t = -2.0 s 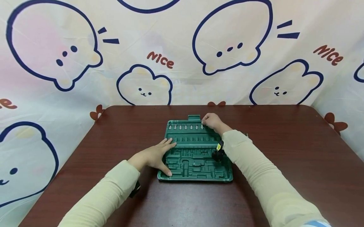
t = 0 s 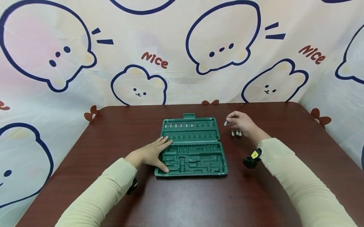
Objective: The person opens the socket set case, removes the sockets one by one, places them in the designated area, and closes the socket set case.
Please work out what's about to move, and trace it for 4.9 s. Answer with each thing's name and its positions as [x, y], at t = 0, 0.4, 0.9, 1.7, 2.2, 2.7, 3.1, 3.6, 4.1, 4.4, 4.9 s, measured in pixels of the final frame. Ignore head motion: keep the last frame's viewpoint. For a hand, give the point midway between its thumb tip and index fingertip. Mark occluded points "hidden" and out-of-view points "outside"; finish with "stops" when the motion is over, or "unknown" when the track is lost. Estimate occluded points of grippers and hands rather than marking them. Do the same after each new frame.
small silver bit socket: [226, 123] [240, 128] [245, 134] stops
right hand: [223, 119] [236, 124] [241, 129] [240, 131] [240, 131] [239, 125] [224, 121] [201, 120] [192, 120] [189, 121] [188, 121]

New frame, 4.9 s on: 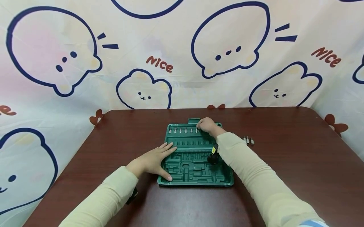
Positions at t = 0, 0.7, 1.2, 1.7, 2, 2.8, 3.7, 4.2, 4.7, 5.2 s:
small silver bit socket: [197, 131] [197, 130] [201, 124] [216, 126] [231, 128] [259, 140] [257, 142] stops
right hand: [193, 126] [193, 125] [198, 120] [213, 121] [227, 123] [254, 134] [252, 137] [253, 137] [248, 130] [223, 125]

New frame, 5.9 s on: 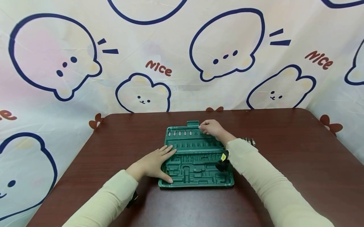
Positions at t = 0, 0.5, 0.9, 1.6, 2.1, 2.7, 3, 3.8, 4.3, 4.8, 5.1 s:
small silver bit socket: [191, 133] [191, 133] [190, 133] [191, 132] [192, 128] [213, 127] [233, 128] [258, 139] [258, 142] stops
right hand: [195, 127] [188, 129] [185, 132] [186, 129] [189, 124] [210, 122] [230, 124] [254, 133] [253, 137] stops

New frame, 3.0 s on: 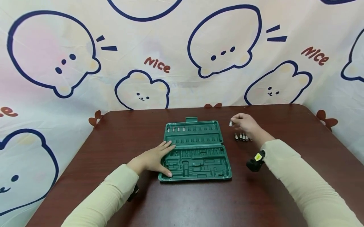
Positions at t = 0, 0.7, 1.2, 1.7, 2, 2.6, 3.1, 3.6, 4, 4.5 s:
small silver bit socket: [231, 124] [256, 134] [255, 137] stops
right hand: [228, 119] [251, 129] [251, 132] [250, 133] [250, 133] [248, 128] [220, 126] [193, 127] [181, 124] [179, 127]

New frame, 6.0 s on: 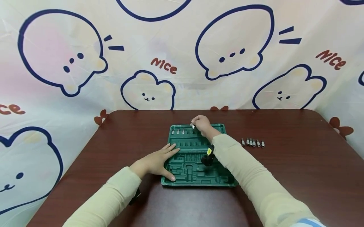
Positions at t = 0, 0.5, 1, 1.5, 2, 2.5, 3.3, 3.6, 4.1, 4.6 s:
small silver bit socket: [193, 126] [209, 129] [237, 130] [266, 138] [270, 145] stops
right hand: [189, 121] [203, 123] [232, 124] [261, 131] [265, 138] [264, 139] [247, 129] [223, 127] [190, 127] [182, 126]

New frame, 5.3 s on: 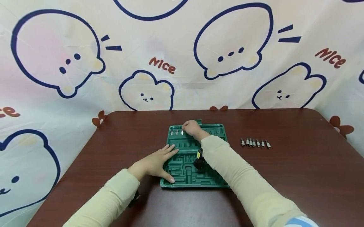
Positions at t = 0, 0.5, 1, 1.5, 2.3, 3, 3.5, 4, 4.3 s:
small silver bit socket: [183, 132] [182, 132] [184, 127] [194, 121] [242, 130] [274, 141] [276, 145] stops
right hand: [178, 128] [178, 128] [180, 123] [191, 117] [237, 125] [269, 136] [270, 140] stops

